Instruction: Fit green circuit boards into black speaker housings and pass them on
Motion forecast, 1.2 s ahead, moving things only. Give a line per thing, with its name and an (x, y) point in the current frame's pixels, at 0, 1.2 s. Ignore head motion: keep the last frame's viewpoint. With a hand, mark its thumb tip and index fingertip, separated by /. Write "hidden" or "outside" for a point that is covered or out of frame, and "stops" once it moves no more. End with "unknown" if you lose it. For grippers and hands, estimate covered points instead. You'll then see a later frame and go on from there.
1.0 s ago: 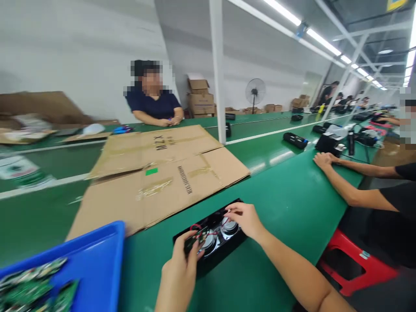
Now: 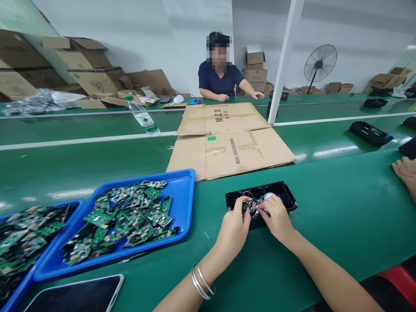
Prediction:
left hand: (247, 210)/(250, 201) (249, 215)/(259, 208)

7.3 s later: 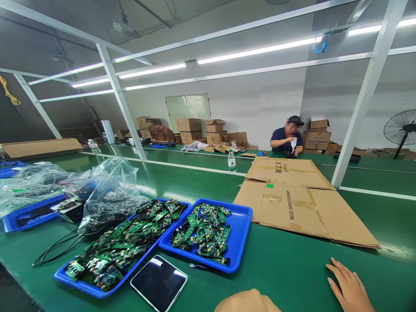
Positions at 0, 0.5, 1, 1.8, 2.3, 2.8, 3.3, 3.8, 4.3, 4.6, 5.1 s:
green circuit board: hidden hidden hidden hidden (264, 221) (299, 244) (325, 262) (323, 266) (322, 267) (317, 263) (313, 255)
right hand: (328, 280)/(324, 268) (331, 282)/(328, 270) (331, 281)/(327, 270) (330, 280)/(327, 268) (317, 266)/(316, 243) (313, 252)/(301, 252) (327, 253)/(337, 240) (330, 254)/(340, 252) (334, 252)/(335, 253) (339, 250)/(336, 244) (340, 250)/(338, 253)

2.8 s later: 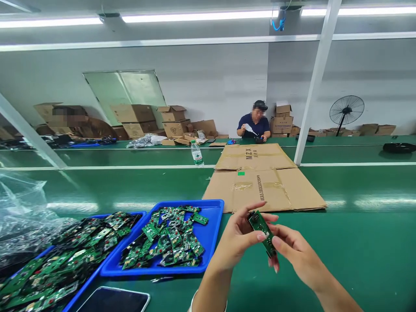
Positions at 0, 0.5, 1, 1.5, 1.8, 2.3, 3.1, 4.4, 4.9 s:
green circuit board: (262, 232) (285, 241) (283, 246) (282, 248) (278, 245) (275, 238) (236, 222) (202, 207) (227, 208)
black speaker housing: hidden hidden hidden hidden hidden (268, 145) (268, 145) (252, 191) (284, 242)
left hand: (267, 238)/(264, 206) (293, 248)/(287, 219) (294, 249)/(289, 221) (291, 245)/(289, 219) (286, 237)/(292, 220) (282, 227)/(292, 224) (242, 214)/(247, 207) (205, 199)/(207, 190) (230, 199)/(237, 198)
right hand: (274, 236)/(265, 237) (286, 232)/(294, 219) (289, 232)/(297, 229) (292, 230)/(292, 232) (296, 227)/(293, 222) (297, 227)/(295, 230) (268, 205)/(267, 203) (267, 196)/(264, 195) (292, 261)/(295, 266)

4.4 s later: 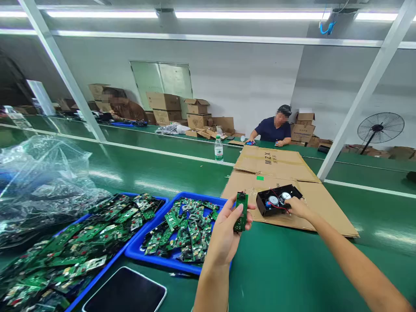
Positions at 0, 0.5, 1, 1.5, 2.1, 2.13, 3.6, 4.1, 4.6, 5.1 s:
green circuit board: (240, 211) (264, 217) (277, 234) (283, 236) (297, 237) (298, 237) (307, 250) (293, 252) (327, 279) (315, 262)
black speaker housing: (279, 200) (319, 271) (328, 286) (328, 286) (328, 286) (328, 286) (328, 286) (329, 284) (327, 282) (332, 283)
left hand: (246, 204)/(244, 193) (269, 209)/(274, 208) (290, 233)/(280, 221) (292, 228)/(291, 235) (302, 242)/(303, 235) (302, 243)/(304, 235) (311, 260)/(313, 256) (299, 258)/(296, 245) (341, 291)/(328, 273) (321, 272)/(322, 263)
right hand: (290, 208)/(286, 206) (320, 293)/(324, 301) (302, 270)/(300, 276) (303, 240)/(296, 239) (302, 244)/(301, 252) (302, 244)/(303, 253) (309, 251)/(315, 264) (339, 256)/(333, 254) (342, 278)/(336, 280) (329, 279)/(322, 281)

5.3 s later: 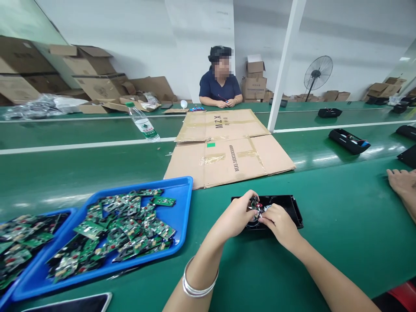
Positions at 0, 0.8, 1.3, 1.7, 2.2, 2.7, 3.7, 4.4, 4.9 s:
green circuit board: (254, 206) (260, 211) (260, 210) (260, 209) (262, 211) (249, 203) (256, 206) (262, 208) (249, 203)
left hand: (254, 212)/(261, 205) (254, 214)/(266, 211) (256, 213)/(267, 210) (258, 212)/(268, 211) (260, 213)/(269, 210) (251, 207)/(253, 201) (260, 207)/(264, 199) (262, 208)/(268, 207) (255, 206)/(256, 199)
right hand: (258, 217)/(260, 225) (260, 217)/(263, 215) (260, 216)/(264, 223) (261, 216)/(267, 221) (262, 217)/(262, 217) (260, 213)/(260, 209) (263, 217)/(261, 220) (261, 216)/(261, 212) (283, 201)/(280, 197)

